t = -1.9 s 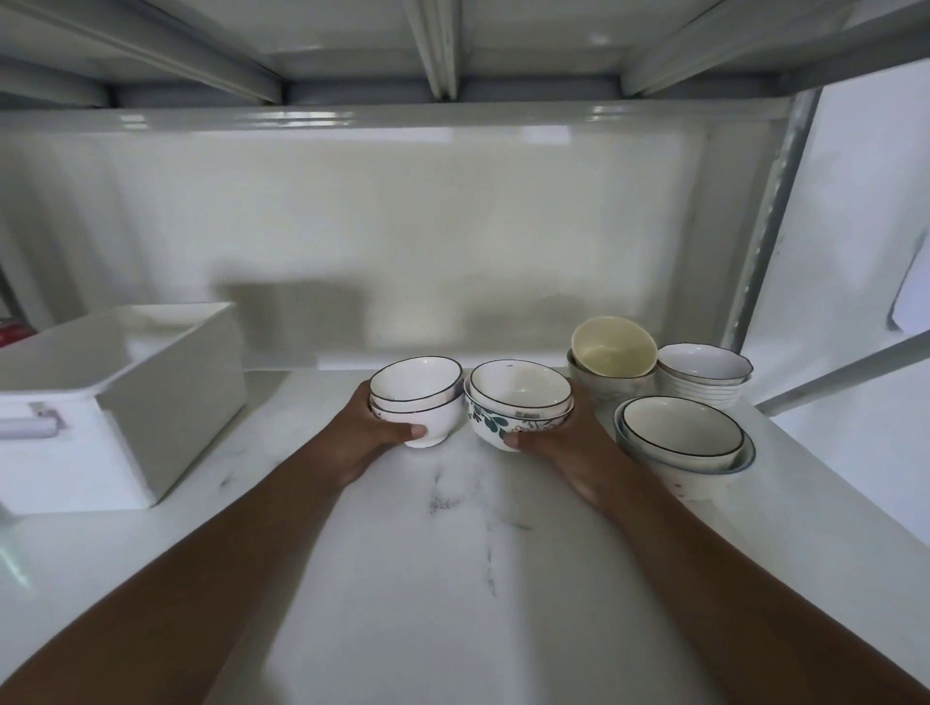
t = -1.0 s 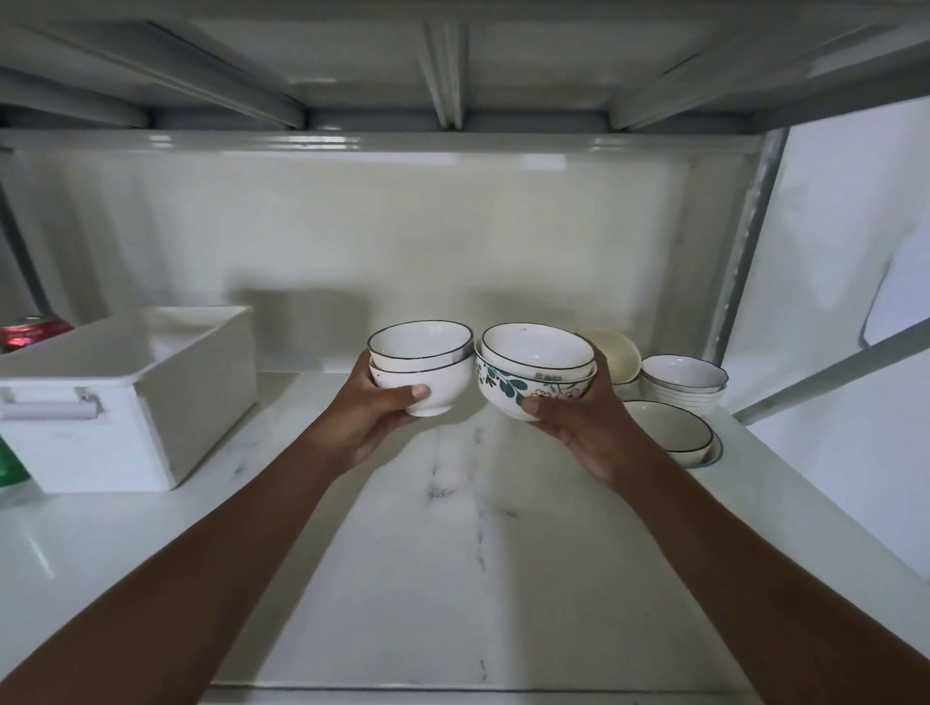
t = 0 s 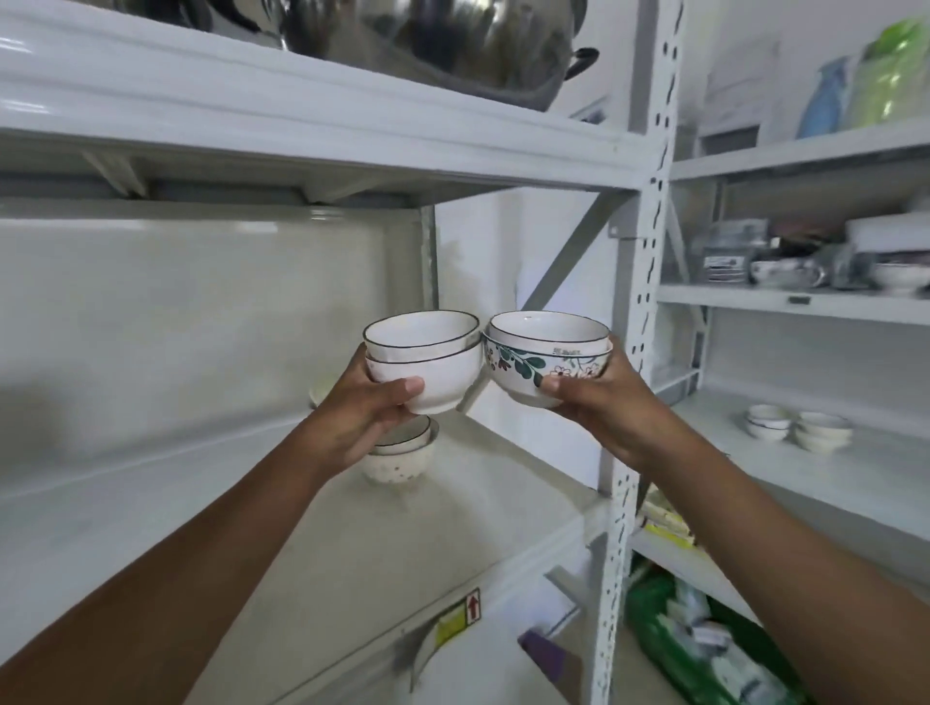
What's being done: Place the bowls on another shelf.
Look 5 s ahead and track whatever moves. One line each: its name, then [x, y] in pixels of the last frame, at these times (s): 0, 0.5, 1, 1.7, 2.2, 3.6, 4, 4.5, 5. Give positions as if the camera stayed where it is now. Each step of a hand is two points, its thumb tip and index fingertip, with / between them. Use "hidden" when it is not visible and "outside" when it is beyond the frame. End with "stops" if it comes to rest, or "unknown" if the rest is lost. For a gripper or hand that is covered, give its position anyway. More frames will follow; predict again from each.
stack of white black-rimmed bowls: [423, 359] [612, 347] [802, 339] [909, 347] [886, 335] [900, 368] [886, 392] [890, 428] [892, 451]
bowl stack with green leaf pattern: [548, 356] [755, 357] outside outside outside outside outside outside outside
left hand: [430, 386]/[422, 342] [628, 376]/[603, 325] [819, 368]/[776, 320] outside/[887, 337] [897, 352]/[874, 329] [901, 391]/[899, 363] [889, 410]/[881, 391] [897, 449]/[879, 424] [897, 470]/[878, 445]
right hand: [534, 396]/[549, 335] [753, 392]/[751, 338] outside outside outside outside outside outside outside

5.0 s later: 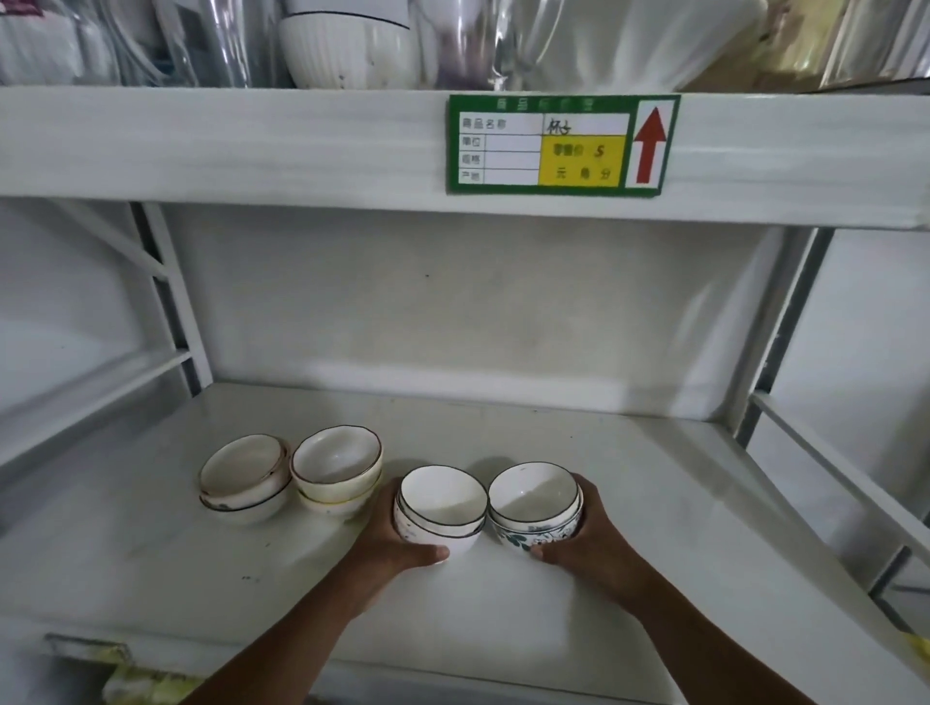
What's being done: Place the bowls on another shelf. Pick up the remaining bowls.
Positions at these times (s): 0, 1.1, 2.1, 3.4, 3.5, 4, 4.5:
stack of white black-rimmed bowls: [440, 510] [446, 484] hidden hidden hidden hidden hidden
bowl stack with green leaf pattern: [533, 506] [530, 488] hidden hidden hidden hidden hidden
left hand: [448, 562]/[425, 489] [452, 471]/[417, 434] outside unknown
right hand: [532, 564]/[556, 479] [531, 443]/[544, 428] [85, 408]/[132, 388] unknown

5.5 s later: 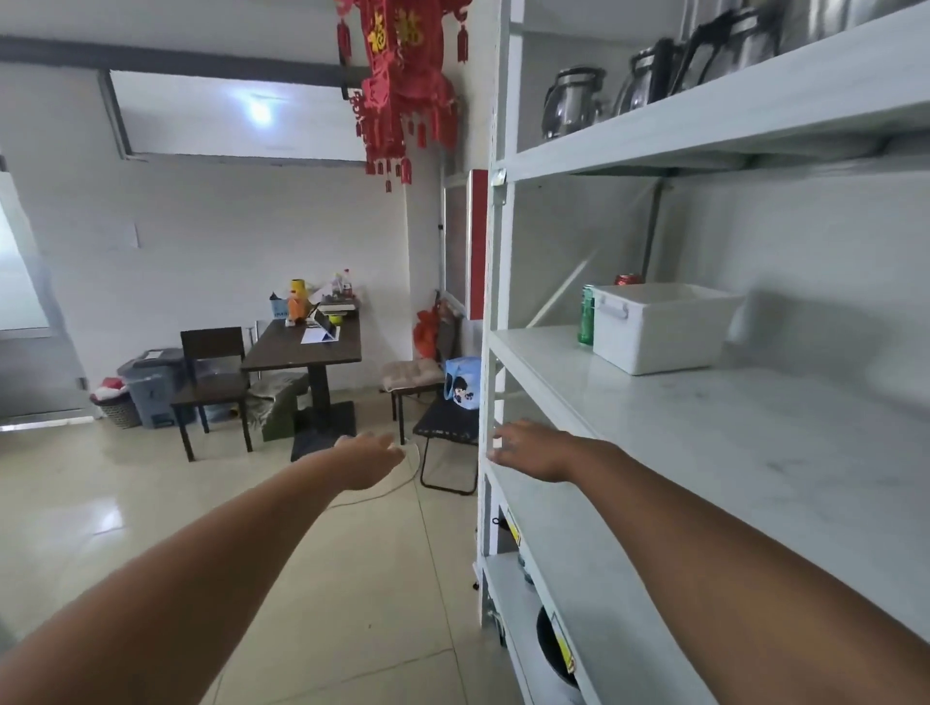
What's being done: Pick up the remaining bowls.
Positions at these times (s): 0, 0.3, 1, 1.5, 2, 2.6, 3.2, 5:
left hand: [385, 457]/[388, 448] [518, 390]/[515, 381] [828, 438]/[827, 426] outside outside outside outside outside
right hand: [478, 448]/[490, 431] [575, 384]/[586, 376] outside outside outside outside outside outside

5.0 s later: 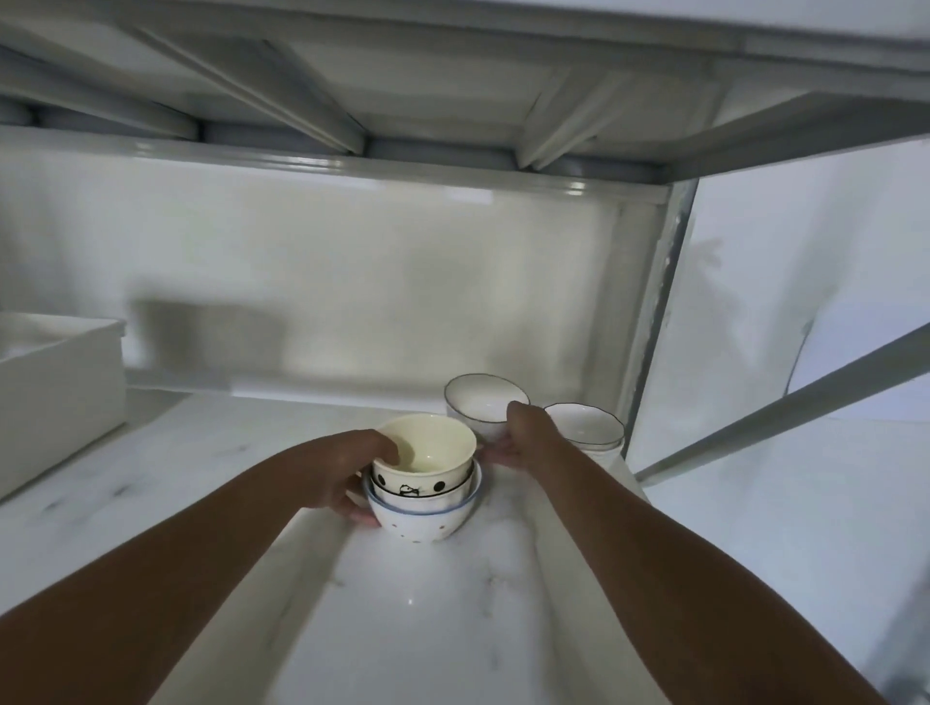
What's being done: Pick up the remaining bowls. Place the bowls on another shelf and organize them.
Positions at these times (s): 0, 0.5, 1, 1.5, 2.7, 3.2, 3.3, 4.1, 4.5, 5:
bowl stack with blue rim and pink dots: [423, 506] [420, 504] [421, 505] [427, 506] [418, 501] [426, 493] [425, 488] [439, 449] [469, 488] [622, 588]
cream bowl with black cartoon print: [423, 452] [423, 452] [425, 453] [427, 455] [421, 451] [428, 441] [426, 437] [430, 392] [450, 422] [610, 526]
bowl with grey floral pattern: [485, 404] [577, 405] [581, 416] [577, 417] [530, 453] [538, 441] [540, 438] [583, 405] [676, 453] outside
stack of white ribbed bowls: [586, 433] [586, 433] [586, 433] [577, 457] [522, 516] [531, 503] [532, 498] [540, 477] [608, 578] hidden
left hand: [395, 465]/[398, 468] [393, 456]/[394, 464] [403, 443]/[415, 457] [428, 526]/[437, 459] [415, 524]/[440, 465] [422, 511]/[438, 452] [431, 515]/[438, 444] [411, 468]/[450, 402] [407, 524]/[491, 440] [524, 657]/[669, 552]
right hand: [506, 414]/[497, 420] [608, 406]/[601, 406] [646, 409]/[626, 429] [554, 466]/[586, 419] [528, 527]/[510, 461] [534, 515]/[527, 445] [534, 509]/[530, 443] [551, 478]/[567, 418] [636, 561]/[655, 466] outside

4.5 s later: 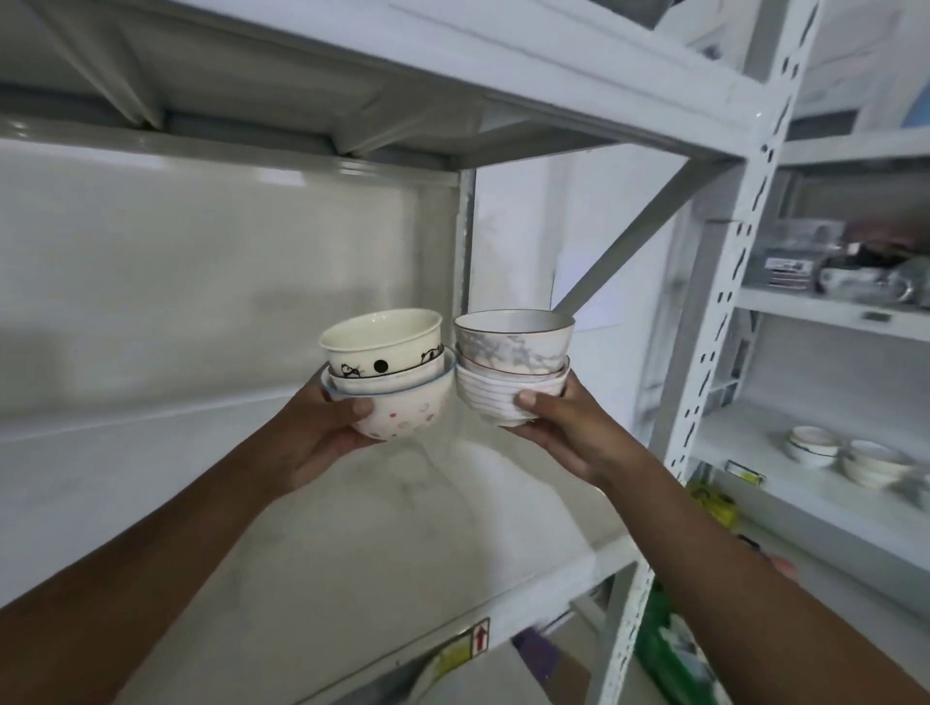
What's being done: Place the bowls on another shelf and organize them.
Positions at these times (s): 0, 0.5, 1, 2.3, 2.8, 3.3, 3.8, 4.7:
bowl stack with blue rim and pink dots: [391, 403] [522, 417] [774, 455] outside outside outside outside outside
cream bowl with black cartoon print: [382, 343] [519, 343] [767, 372] outside outside outside outside outside
bowl with grey floral pattern: [514, 340] [681, 354] outside outside outside outside outside outside
stack of white ribbed bowls: [510, 392] [666, 419] outside outside outside outside outside outside
left hand: [377, 414]/[401, 361] [494, 417]/[534, 369] [758, 454]/[757, 399] outside outside outside outside outside
right hand: [511, 402]/[502, 358] [683, 436]/[649, 377] outside/[906, 422] outside outside outside outside outside

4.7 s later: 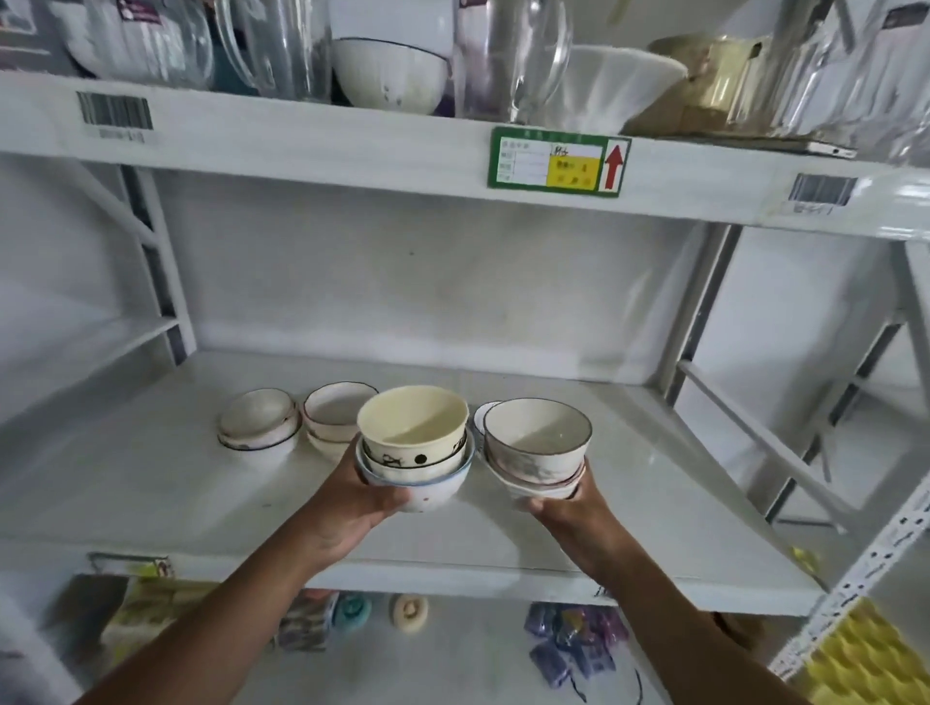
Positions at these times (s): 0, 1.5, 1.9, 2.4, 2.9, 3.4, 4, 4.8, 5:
bowl stack with blue rim and pink dots: [416, 474] [423, 499] [427, 489] [423, 489] [414, 491] stops
cream bowl with black cartoon print: [413, 426] [422, 465] [426, 456] [422, 458] [410, 459] stops
bowl with grey floral pattern: [538, 438] [516, 465] [514, 471] [516, 473] [518, 469] [526, 456] stops
stack of white ribbed bowls: [533, 481] [515, 498] [516, 506] [511, 509] [508, 499] hidden hidden hidden hidden
brown-rimmed white and yellow bowl stack: [337, 417] [337, 417] [337, 417] [337, 417] [337, 417] [337, 417] [345, 414] [350, 410] [353, 392]
left hand: [420, 509]/[421, 435] [425, 531]/[398, 464] [406, 460]/[399, 445] [397, 462]/[393, 438] [387, 445]/[387, 433] [318, 407]/[311, 407] [323, 433]/[322, 407] [341, 428]/[331, 396] [338, 411]/[321, 378]
right hand: [512, 495]/[517, 436] [529, 477]/[528, 457] [532, 459]/[524, 459] [525, 454]/[524, 466] [541, 460]/[539, 455] [383, 380]/[375, 376] [358, 416]/[364, 421] [384, 416]/[391, 405] [381, 400]/[385, 392]

